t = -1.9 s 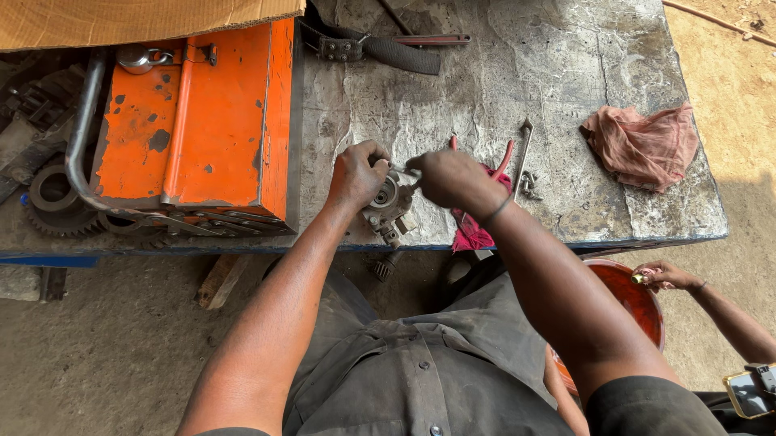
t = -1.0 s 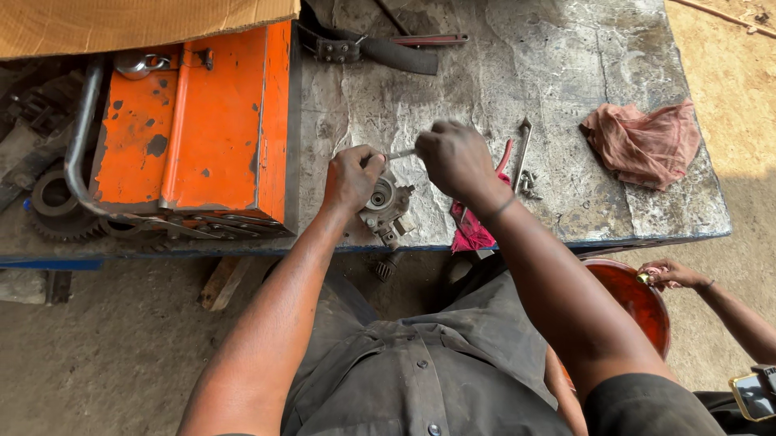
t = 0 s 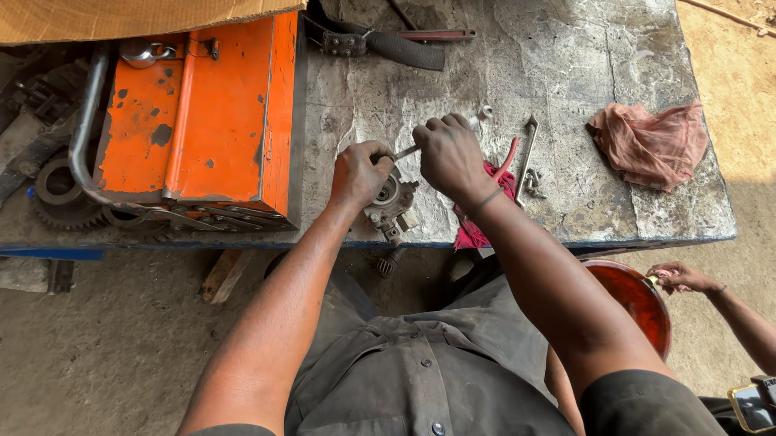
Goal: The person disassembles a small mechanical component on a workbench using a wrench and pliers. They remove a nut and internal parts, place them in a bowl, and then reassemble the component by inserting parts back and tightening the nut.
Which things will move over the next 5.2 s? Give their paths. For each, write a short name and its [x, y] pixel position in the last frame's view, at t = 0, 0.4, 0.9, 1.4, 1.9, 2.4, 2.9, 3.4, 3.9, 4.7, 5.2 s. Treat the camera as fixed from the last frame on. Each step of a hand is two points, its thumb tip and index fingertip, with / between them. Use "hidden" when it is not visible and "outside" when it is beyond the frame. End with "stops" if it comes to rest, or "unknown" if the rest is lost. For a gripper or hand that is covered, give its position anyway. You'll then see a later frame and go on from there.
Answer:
silver combination wrench: [434, 139] [428, 204] [426, 204] [438, 203] [440, 178] [435, 146] [465, 167] [457, 166] stops
right hand: [428, 132]/[423, 140] [412, 195]/[414, 178] [415, 195]/[421, 184] [412, 198]/[421, 185] [425, 176]/[414, 160] [420, 153]/[420, 152] [449, 145]/[452, 157] [420, 201]/[423, 190] [414, 199]/[417, 194] [409, 200]/[422, 193] [417, 196]/[422, 191]

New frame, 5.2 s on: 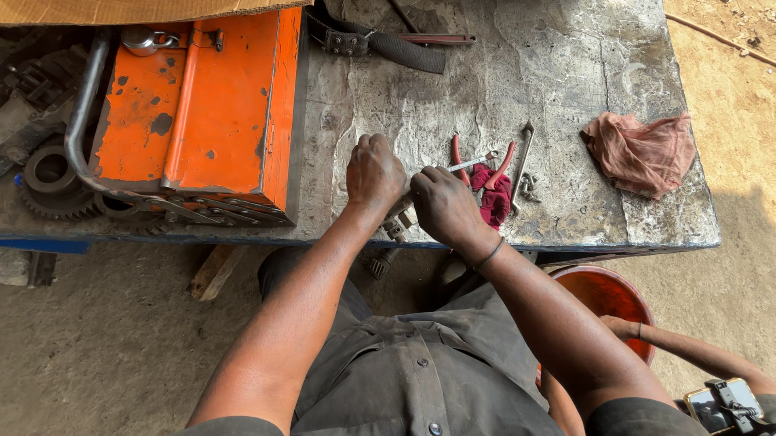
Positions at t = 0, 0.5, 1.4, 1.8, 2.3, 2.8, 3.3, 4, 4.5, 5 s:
left hand: [390, 158]/[382, 151] [387, 170]/[382, 155] [381, 169]/[378, 167] stops

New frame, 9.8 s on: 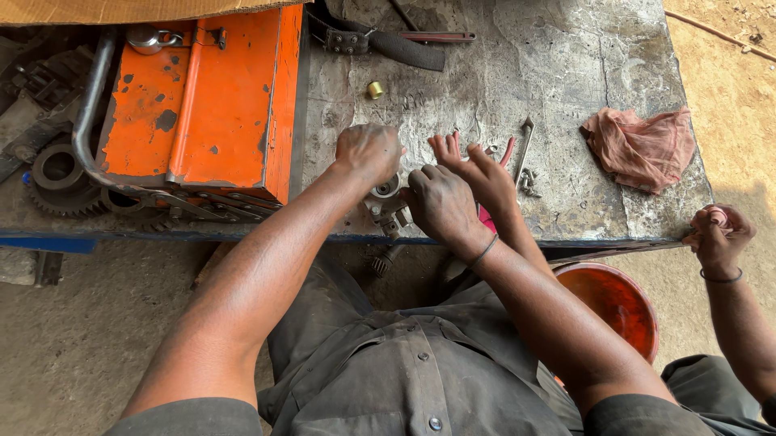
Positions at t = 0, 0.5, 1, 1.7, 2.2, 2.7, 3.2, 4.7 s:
small brass cup: [375, 90] [375, 90] hidden hidden hidden hidden [373, 42] [366, 64]
left hand: [390, 155]/[380, 155] [388, 152]/[383, 149] [403, 152]/[387, 158] [339, 151]/[324, 132] [384, 163]/[379, 167] [393, 177]/[395, 172] [378, 90]/[378, 84] [354, 184]/[357, 169]
right hand: [403, 194]/[418, 191] [410, 194]/[415, 188] [405, 196]/[419, 189] [407, 210]/[409, 188] [409, 220]/[410, 189] [407, 227]/[407, 193] [402, 228]/[406, 197] [406, 198]/[417, 189]

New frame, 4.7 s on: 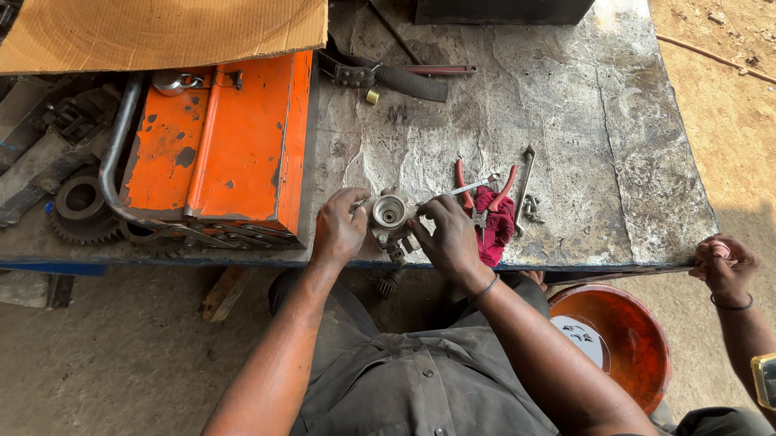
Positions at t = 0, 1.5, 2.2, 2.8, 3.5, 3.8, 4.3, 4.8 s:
grey metal pump housing: [389, 218] [393, 216] [387, 218] [389, 217] [394, 216] [396, 217] [383, 218] [372, 218]
stained cardboard sheet: [170, 30] [170, 30] [170, 30] [170, 30] [170, 30] outside outside [768, 96]
left hand: [361, 209]/[364, 195] [364, 206]/[361, 200] [358, 209]/[363, 198] [357, 199]/[349, 205] [363, 209]/[367, 199] [368, 207]/[371, 202] [355, 207]/[356, 204] [346, 206]/[346, 201]
right hand: [412, 224]/[422, 215] [392, 236]/[407, 182] [387, 237]/[405, 187] [389, 234]/[410, 184] [356, 56]/[354, 70] [321, 27]/[313, 30] [489, 45]/[475, 13] [657, 242]/[692, 213]

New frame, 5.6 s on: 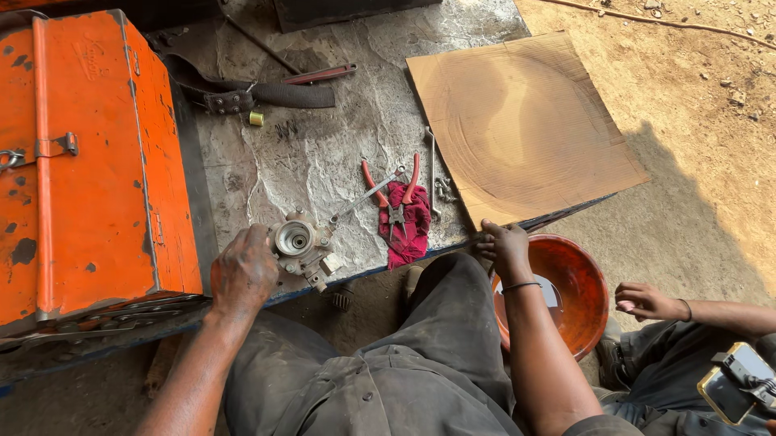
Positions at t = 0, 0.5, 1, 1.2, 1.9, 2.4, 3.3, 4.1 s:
left hand: [266, 241]/[263, 236] [267, 243]/[261, 238] [266, 242]/[262, 238] [267, 241]/[263, 238] [271, 236]/[269, 234] [281, 236]/[280, 228] stops
right hand: [485, 219]/[490, 227] [489, 224]/[499, 236] [469, 204]/[487, 195] [449, 198]/[447, 177] [332, 244]/[339, 233] [334, 247]/[339, 234] [478, 231]/[493, 200] [466, 226]/[479, 191]

